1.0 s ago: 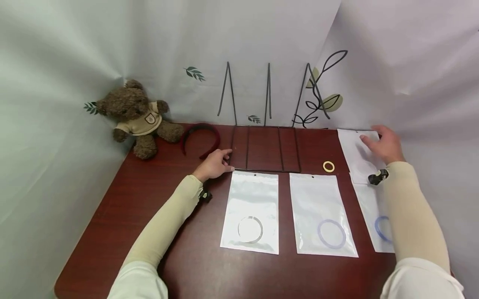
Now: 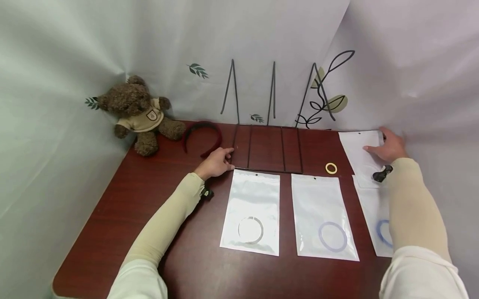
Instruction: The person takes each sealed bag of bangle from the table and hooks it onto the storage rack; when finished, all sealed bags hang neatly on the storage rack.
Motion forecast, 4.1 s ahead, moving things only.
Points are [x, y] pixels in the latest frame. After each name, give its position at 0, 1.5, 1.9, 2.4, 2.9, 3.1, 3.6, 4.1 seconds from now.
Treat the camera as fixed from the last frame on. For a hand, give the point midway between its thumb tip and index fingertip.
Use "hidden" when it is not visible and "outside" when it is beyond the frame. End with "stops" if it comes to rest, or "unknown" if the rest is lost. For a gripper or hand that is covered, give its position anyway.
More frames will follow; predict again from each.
sealed bag with white bangle: [364, 159] [389, 147] [384, 153] [361, 163] [338, 151] [335, 149] [333, 150] [324, 133]
right hand: [376, 136] [415, 115] [410, 120] [387, 131] [363, 121] [359, 118] [356, 118] [346, 105]

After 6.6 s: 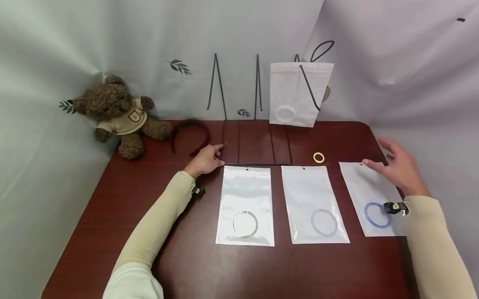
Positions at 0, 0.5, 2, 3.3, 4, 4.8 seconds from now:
sealed bag with blue bangle: [371, 199] [371, 200] [375, 181] [336, 156] [315, 138] [301, 113]
right hand: [373, 150] [368, 172] [401, 158] [352, 130] [330, 110] [318, 84]

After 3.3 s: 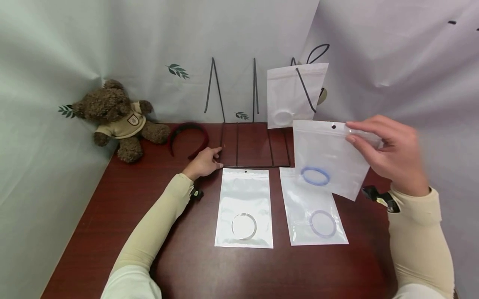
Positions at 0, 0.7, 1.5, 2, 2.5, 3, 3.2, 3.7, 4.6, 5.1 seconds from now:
sealed bag with blue bangle: [332, 157] [312, 140] [298, 115] [294, 102] [293, 102] [288, 92] stops
right hand: [348, 131] [326, 112] [314, 86] [309, 72] [323, 78] [337, 113] [331, 133] [312, 173] [312, 184] [310, 180]

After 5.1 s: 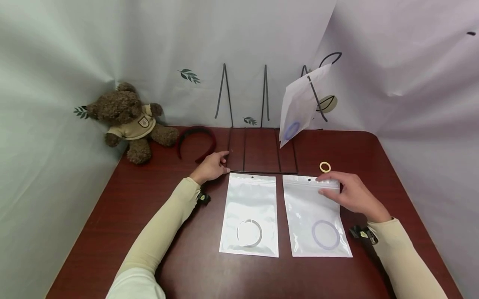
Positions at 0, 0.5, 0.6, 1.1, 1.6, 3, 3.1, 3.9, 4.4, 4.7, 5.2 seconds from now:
sealed bag with lavender bangle: [315, 216] [314, 213] [313, 208] [306, 183] [296, 164] [267, 135] [267, 132] [264, 113] [261, 112] [264, 113] [267, 113]
right hand: [318, 189] [322, 178] [323, 176] [318, 159] [306, 145] [276, 110] [275, 107] [274, 90] [275, 89] [281, 88] [290, 111]

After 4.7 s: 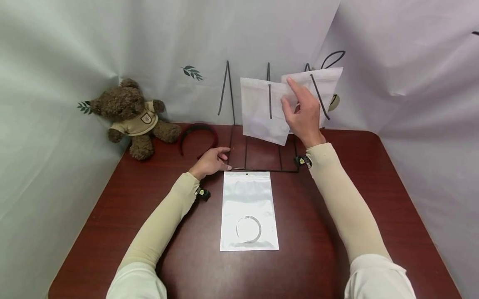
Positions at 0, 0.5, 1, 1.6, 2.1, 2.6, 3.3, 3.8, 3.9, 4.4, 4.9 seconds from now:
sealed bag with silver bangle: [249, 210] [249, 210] [249, 210] [249, 210] [249, 210] [249, 210] [249, 210] [242, 194] [241, 192] [234, 179] [227, 160]
left hand: [227, 159] [227, 159] [227, 158] [227, 158] [226, 161] [226, 179] [231, 177] [224, 166] [223, 165] [211, 152] [199, 143]
right hand: [283, 86] [292, 109] [293, 146] [294, 165] stops

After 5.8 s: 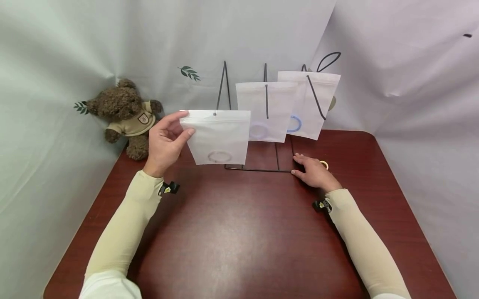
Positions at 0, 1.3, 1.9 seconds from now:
sealed bag with silver bangle: [217, 137] [223, 111] [223, 104]
left hand: [185, 120] [196, 90] [197, 85]

